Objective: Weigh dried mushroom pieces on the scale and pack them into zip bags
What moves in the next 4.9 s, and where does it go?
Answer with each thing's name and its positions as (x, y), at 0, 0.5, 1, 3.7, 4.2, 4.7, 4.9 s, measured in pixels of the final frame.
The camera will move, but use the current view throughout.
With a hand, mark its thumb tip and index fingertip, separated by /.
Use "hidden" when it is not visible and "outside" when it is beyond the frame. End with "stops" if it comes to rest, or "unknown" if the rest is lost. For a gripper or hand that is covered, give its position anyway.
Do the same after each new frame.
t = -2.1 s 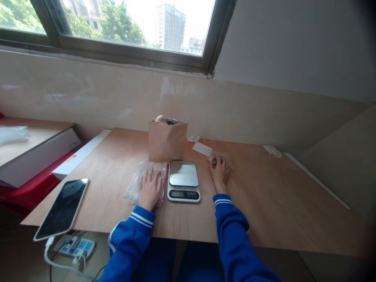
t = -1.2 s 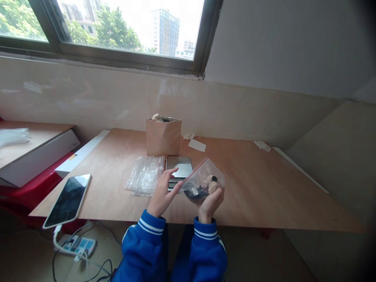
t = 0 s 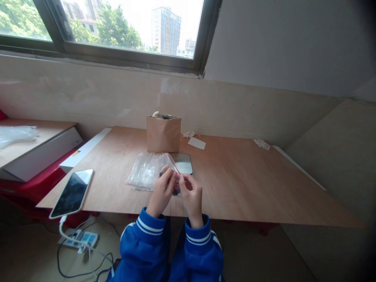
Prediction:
clear zip bag with red seal: (170, 174) (184, 175) (183, 175) (190, 178) (195, 178) stops
handful of dark and pale dried mushroom pieces: hidden (186, 179) (185, 178) (190, 173) (185, 164) (161, 97) (166, 106)
small handful of dried mushroom pieces: hidden (182, 181) (181, 186) (190, 187) (193, 186) (196, 186) (197, 186)
left hand: (176, 174)/(175, 183) (168, 176)/(162, 185) (170, 161)/(170, 170) (194, 173)/(195, 172) (191, 168)/(196, 164) (165, 96)/(163, 92) (168, 107)/(170, 104)
right hand: (180, 176)/(175, 179) (206, 173)/(200, 174) (188, 174)/(176, 171) (192, 175)/(189, 173) (191, 177)/(191, 169) (195, 179)/(195, 171) (195, 178)/(195, 170)

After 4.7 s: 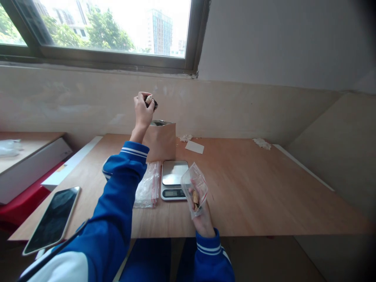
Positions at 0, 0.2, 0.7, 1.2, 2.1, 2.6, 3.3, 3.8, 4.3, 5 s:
clear zip bag with red seal: (194, 188) (195, 188) (194, 189) (195, 188) (200, 189) (195, 192) (195, 185) (196, 185) (196, 185) (201, 198)
handful of dark and pale dried mushroom pieces: (151, 102) (157, 111) (159, 118) (161, 121) hidden hidden hidden hidden hidden hidden
small handful of dried mushroom pieces: (196, 200) (196, 200) (195, 200) (196, 201) (198, 201) (198, 182) (197, 152) (152, 108) hidden hidden
left hand: (155, 101)/(153, 97) (160, 112)/(161, 108) (161, 121)/(166, 120) (162, 125)/(166, 121) (201, 191)/(200, 200) unknown
right hand: (194, 193)/(194, 182) (193, 191)/(194, 181) (194, 191)/(193, 182) (196, 191)/(191, 182) (202, 186)/(197, 181) (203, 187)/(195, 184) (201, 187)/(197, 186) (204, 188)/(200, 187) (203, 188)/(200, 187) (198, 188)/(195, 187)

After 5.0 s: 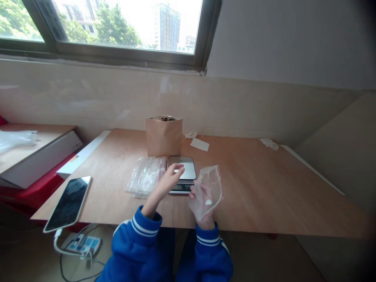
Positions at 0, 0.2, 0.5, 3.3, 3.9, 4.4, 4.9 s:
clear zip bag with red seal: (207, 192) (192, 199) (180, 192) (152, 177) stops
left hand: (183, 166)/(185, 165) (190, 187)/(189, 187) (174, 179)/(171, 184) (142, 129)/(128, 110) (143, 136)/(136, 129) (148, 137)/(144, 136) (150, 143)/(148, 144)
right hand: (203, 183)/(200, 183) (185, 186)/(183, 182) unknown

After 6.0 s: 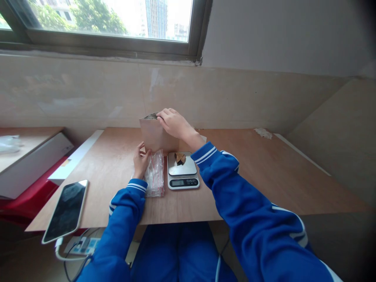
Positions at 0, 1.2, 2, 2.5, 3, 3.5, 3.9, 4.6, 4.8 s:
brown kraft paper pouch: (159, 134) (158, 146) (162, 141) (162, 138) (162, 137) (161, 135) stops
bunch of tan dried mushroom slices: hidden hidden (188, 133) (185, 163) stops
left hand: (151, 150)/(144, 142) (157, 155)/(151, 148) (157, 155)/(151, 149) (156, 155)/(151, 150) (156, 155)/(151, 149) (156, 154)/(149, 148) (152, 153)/(149, 147) (148, 156)/(144, 154) (158, 168)/(151, 171)
right hand: (159, 118)/(156, 117) (167, 142)/(164, 144) (197, 139)/(196, 134) (192, 163)/(192, 160) (197, 159)/(198, 156) (195, 158)/(193, 158) (207, 163)/(203, 163) (210, 164)/(206, 165) (210, 165)/(207, 165)

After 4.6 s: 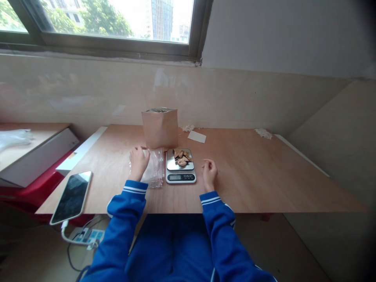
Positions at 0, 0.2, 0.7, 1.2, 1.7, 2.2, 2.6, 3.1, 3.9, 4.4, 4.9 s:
clear zip bag with red seal: (150, 168) (148, 167) (156, 159) (172, 164) (161, 165) (163, 167) (160, 167) (158, 166) (159, 168) stops
bunch of tan dried mushroom slices: (183, 160) (183, 160) (183, 160) (183, 160) (182, 160) (186, 157) (177, 153) (158, 164) (159, 165) (160, 167) (160, 170)
left hand: (148, 151)/(145, 149) (158, 163)/(151, 166) (165, 167)/(162, 176) (165, 165)/(165, 174) (154, 159)/(157, 166) (158, 159)/(161, 167) (154, 160)/(159, 165) (151, 160)/(156, 164) stops
right hand: (208, 161)/(204, 161) (208, 161)/(204, 162) (189, 164)/(185, 164) (182, 164)/(181, 167) (181, 166)/(178, 158) (184, 158)/(184, 149) (175, 153)/(174, 148) (191, 158)/(188, 154) (174, 150)/(171, 151) (177, 158)/(175, 153) (177, 150)/(178, 147)

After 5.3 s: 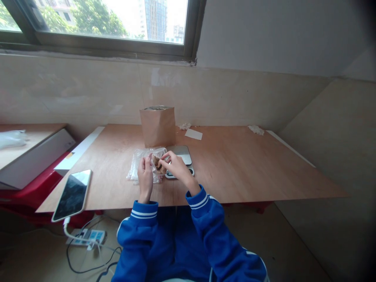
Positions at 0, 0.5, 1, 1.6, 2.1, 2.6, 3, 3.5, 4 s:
clear zip bag with red seal: (158, 164) (158, 166) (164, 158) (173, 169) (177, 179) (176, 179) (180, 179) (185, 177) (185, 176)
few brown dried mushroom pieces: (158, 163) (158, 165) (165, 168) (174, 173) (179, 182) (177, 182) (183, 183) (187, 182) (186, 178)
bunch of tan dried mushroom slices: (160, 168) (159, 168) (167, 172) (176, 176) (179, 185) (177, 184) (183, 185) (187, 184) (187, 181)
right hand: (161, 161)/(162, 160) (161, 158)/(160, 162) (160, 167)/(164, 154) (183, 166)/(178, 164) (184, 169)/(182, 168) (190, 170)/(183, 171) (199, 166)/(192, 170) (207, 165)/(199, 169) (202, 165)/(197, 168)

